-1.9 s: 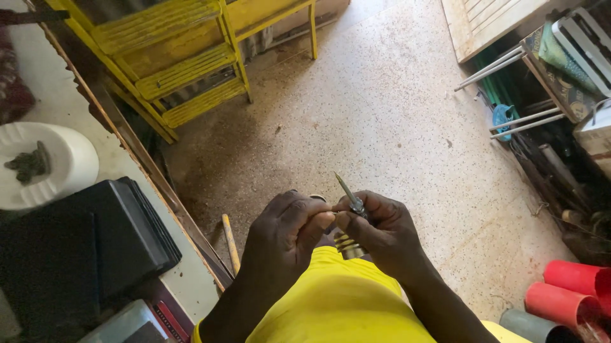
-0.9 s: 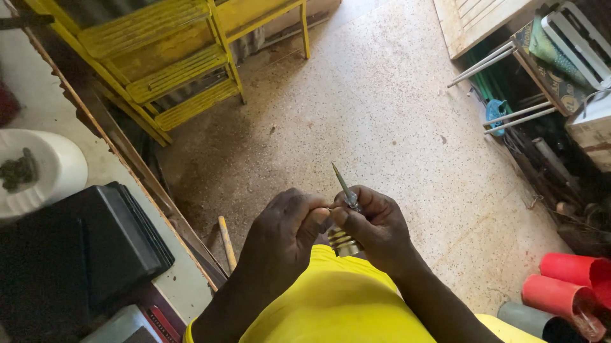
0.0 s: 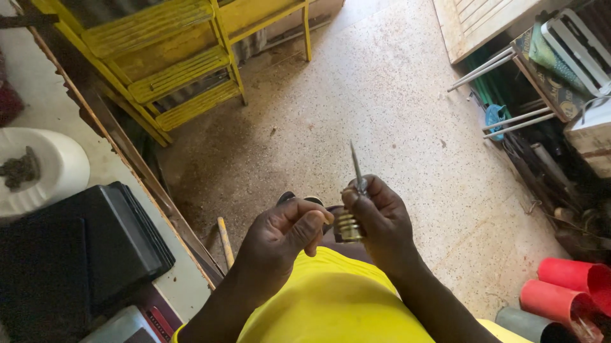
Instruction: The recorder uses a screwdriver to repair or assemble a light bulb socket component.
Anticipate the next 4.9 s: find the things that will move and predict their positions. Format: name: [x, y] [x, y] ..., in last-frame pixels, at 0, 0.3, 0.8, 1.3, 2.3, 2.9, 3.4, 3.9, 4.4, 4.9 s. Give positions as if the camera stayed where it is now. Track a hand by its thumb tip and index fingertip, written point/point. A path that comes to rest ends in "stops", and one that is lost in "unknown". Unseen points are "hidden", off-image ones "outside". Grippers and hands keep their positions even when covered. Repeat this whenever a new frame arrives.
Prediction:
clear-handled tester screwdriver: [360, 180] [371, 168] [370, 170] [352, 181] [373, 214] [384, 211] [401, 218] [396, 226] [403, 211] [378, 238]
threaded metal bulb socket shell: [348, 227] [346, 204] [330, 190] [324, 195] [348, 238] [347, 234] [345, 232] [342, 229] [339, 212] [338, 215]
left hand: [315, 215]/[329, 226] [323, 225]/[331, 216] [317, 212]/[308, 202] [300, 207]/[307, 196] [326, 252]/[330, 245] [327, 249]/[330, 245] [326, 244]/[329, 241] [323, 240]/[330, 235] [317, 231]/[326, 221] [315, 223]/[320, 215]
right hand: [351, 197]/[348, 198] [361, 179]/[357, 181] [356, 178]/[353, 181] [342, 201]/[336, 200] [365, 230]/[350, 235] [370, 231]/[360, 232] [375, 237]/[373, 230] [363, 247]/[359, 238] [366, 231]/[362, 218] [350, 238]/[347, 234]

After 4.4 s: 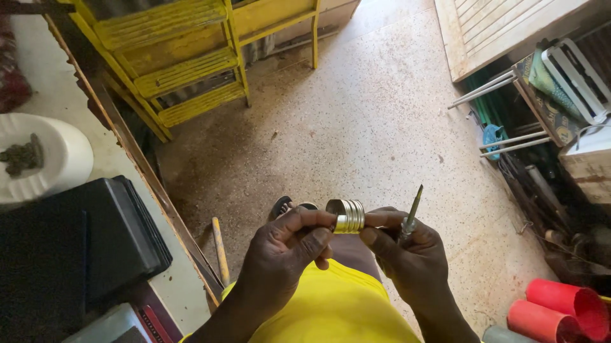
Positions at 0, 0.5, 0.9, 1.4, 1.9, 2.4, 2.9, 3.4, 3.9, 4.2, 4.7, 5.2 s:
clear-handled tester screwdriver: [410, 220] [384, 245] [375, 252] [376, 247] [383, 240] [403, 236] [389, 247] [409, 225] [391, 248] [350, 257] [343, 258] [386, 233]
threaded metal bulb socket shell: [347, 216] [345, 219] [348, 221] [350, 228] [351, 228] [358, 224] [351, 228] [343, 218] [340, 233] [338, 232] [342, 231] [336, 232]
left hand: [325, 234]/[333, 225] [322, 226]/[327, 218] [323, 228]/[334, 224] [327, 235]/[335, 228] [328, 237]/[333, 230] [309, 221]/[322, 221] [338, 239]/[346, 237] [347, 241]/[339, 225] [312, 215]/[329, 237] [317, 221]/[334, 237] [320, 222]/[344, 238] [309, 222]/[330, 235]
right hand: [372, 237]/[367, 224] [357, 243]/[354, 239] [358, 248]/[357, 229] [356, 250]/[353, 235] [353, 247]/[352, 239] [373, 236]/[364, 231] [362, 241]/[357, 232] [377, 232]/[369, 226] [362, 250]/[359, 239] [356, 263]/[344, 240] [357, 255]/[338, 236] [366, 249]/[370, 227]

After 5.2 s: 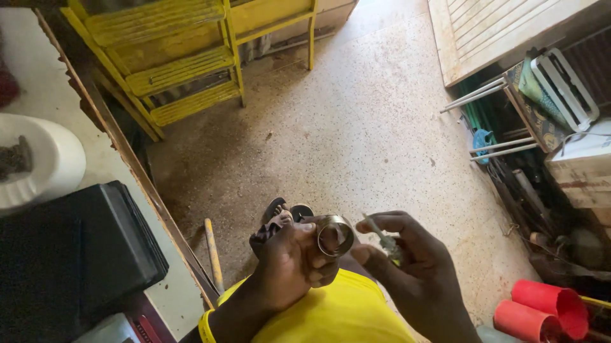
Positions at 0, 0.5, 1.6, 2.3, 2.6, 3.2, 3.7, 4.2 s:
clear-handled tester screwdriver: [385, 239] [376, 232] [385, 237] [375, 254] [341, 255] [328, 263] [326, 268] [330, 257]
threaded metal bulb socket shell: [334, 236] [336, 238] [351, 238] [344, 215] [347, 208] [341, 213] [341, 216] [342, 208]
left hand: [307, 226]/[327, 239] [309, 229]/[341, 229] [329, 226]/[352, 240] [319, 212]/[349, 212] [324, 213]/[352, 208] [314, 210]/[350, 203] [317, 209]/[356, 198] [317, 208]/[353, 198]
right hand: [365, 254]/[369, 232] [356, 250]/[355, 230] [369, 250]/[369, 234] [372, 254]/[374, 226] [352, 268]/[350, 218] [336, 267]/[340, 229] [330, 280]/[341, 249] [339, 267]/[344, 216]

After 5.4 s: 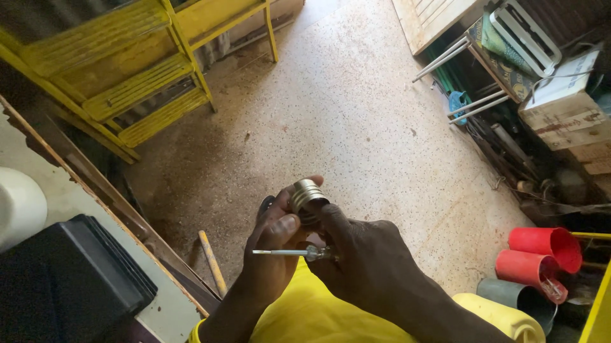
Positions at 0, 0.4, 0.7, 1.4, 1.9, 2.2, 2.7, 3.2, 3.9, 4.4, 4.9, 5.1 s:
clear-handled tester screwdriver: [304, 252] [301, 258] [309, 255] [310, 250] [302, 252] [306, 254] [299, 250] [308, 252] [309, 246] [298, 244] [298, 243] [294, 240]
threaded metal bulb socket shell: [308, 200] [305, 199] [302, 196] [307, 203] [305, 204] [302, 203] [301, 207] [300, 206] [298, 203] [295, 204] [279, 193] [282, 193]
left hand: [291, 218]/[318, 183] [307, 231]/[316, 179] [298, 224]/[315, 183] [312, 232]/[317, 189] [313, 239]/[316, 188] [308, 231]/[314, 188] [309, 241]/[310, 191] [304, 234]/[310, 190] [307, 239]/[308, 189] [303, 239]/[307, 190] [288, 215]/[295, 174] [290, 217]/[297, 176]
right hand: [313, 256]/[314, 207] [309, 257]/[311, 216] [316, 259]/[311, 213] [320, 261]/[312, 216] [315, 257]/[312, 226] [313, 261]/[307, 212] [313, 260]/[307, 227] [315, 264]/[310, 217] [320, 257]/[308, 213] [317, 254]/[306, 221] [310, 251]/[301, 221] [311, 251]/[294, 201]

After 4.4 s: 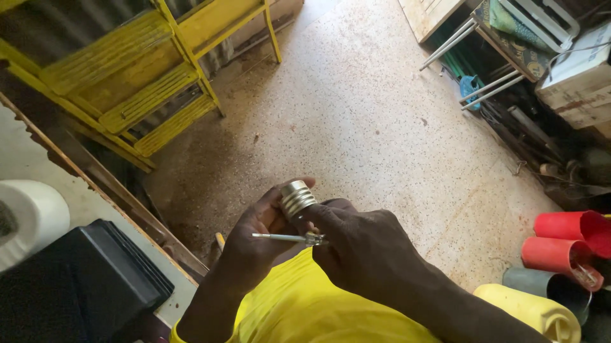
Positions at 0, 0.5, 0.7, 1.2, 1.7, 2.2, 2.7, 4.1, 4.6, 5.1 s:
clear-handled tester screwdriver: [302, 238] [299, 236] [296, 233] [288, 234] [280, 233] [282, 233] [279, 229] [322, 237] [323, 214] [336, 207]
threaded metal bulb socket shell: [297, 199] [279, 189] [282, 189] [285, 188] [279, 187] [278, 185] [282, 191] [278, 231] [293, 220] [290, 229]
left hand: [307, 233]/[308, 185] [289, 210]/[295, 170] [291, 211]/[297, 172] [297, 221]/[298, 175] [289, 212]/[292, 170] [286, 211]/[291, 169] [292, 221]/[293, 172] [290, 216]/[305, 181] [293, 211]/[296, 202] [302, 222]/[305, 212]
right hand: [321, 247]/[308, 215] [312, 243]/[300, 214] [314, 243]/[293, 195] [307, 243]/[298, 203] [298, 246]/[293, 206] [295, 245]/[292, 208] [296, 242]/[290, 207] [303, 252]/[305, 231] [308, 240]/[313, 233] [324, 225]/[314, 216]

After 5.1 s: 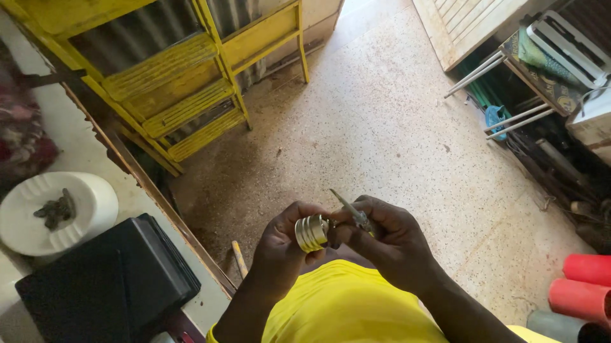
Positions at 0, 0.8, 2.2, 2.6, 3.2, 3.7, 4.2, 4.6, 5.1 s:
clear-handled tester screwdriver: [357, 215] [344, 220] [340, 208] [351, 205] [374, 212] [356, 258] [369, 240] [381, 227] [380, 233]
threaded metal bulb socket shell: [311, 233] [325, 239] [315, 203] [333, 212] [350, 223] [332, 241] [341, 231] [350, 233] [344, 236]
left hand: [322, 228]/[325, 219] [325, 231]/[328, 230] [295, 211]/[314, 210] [312, 224]/[323, 219] [324, 234]/[326, 223] [313, 227]/[313, 214] [309, 247]/[315, 207] [310, 242]/[332, 218] [313, 247]/[328, 220]
right hand: [345, 231]/[336, 222] [342, 235]/[339, 233] [337, 216]/[334, 205] [346, 226]/[347, 233] [370, 230]/[361, 237] [342, 273]/[328, 242] [345, 254]/[332, 234] [360, 240]/[344, 233] [357, 244]/[347, 237]

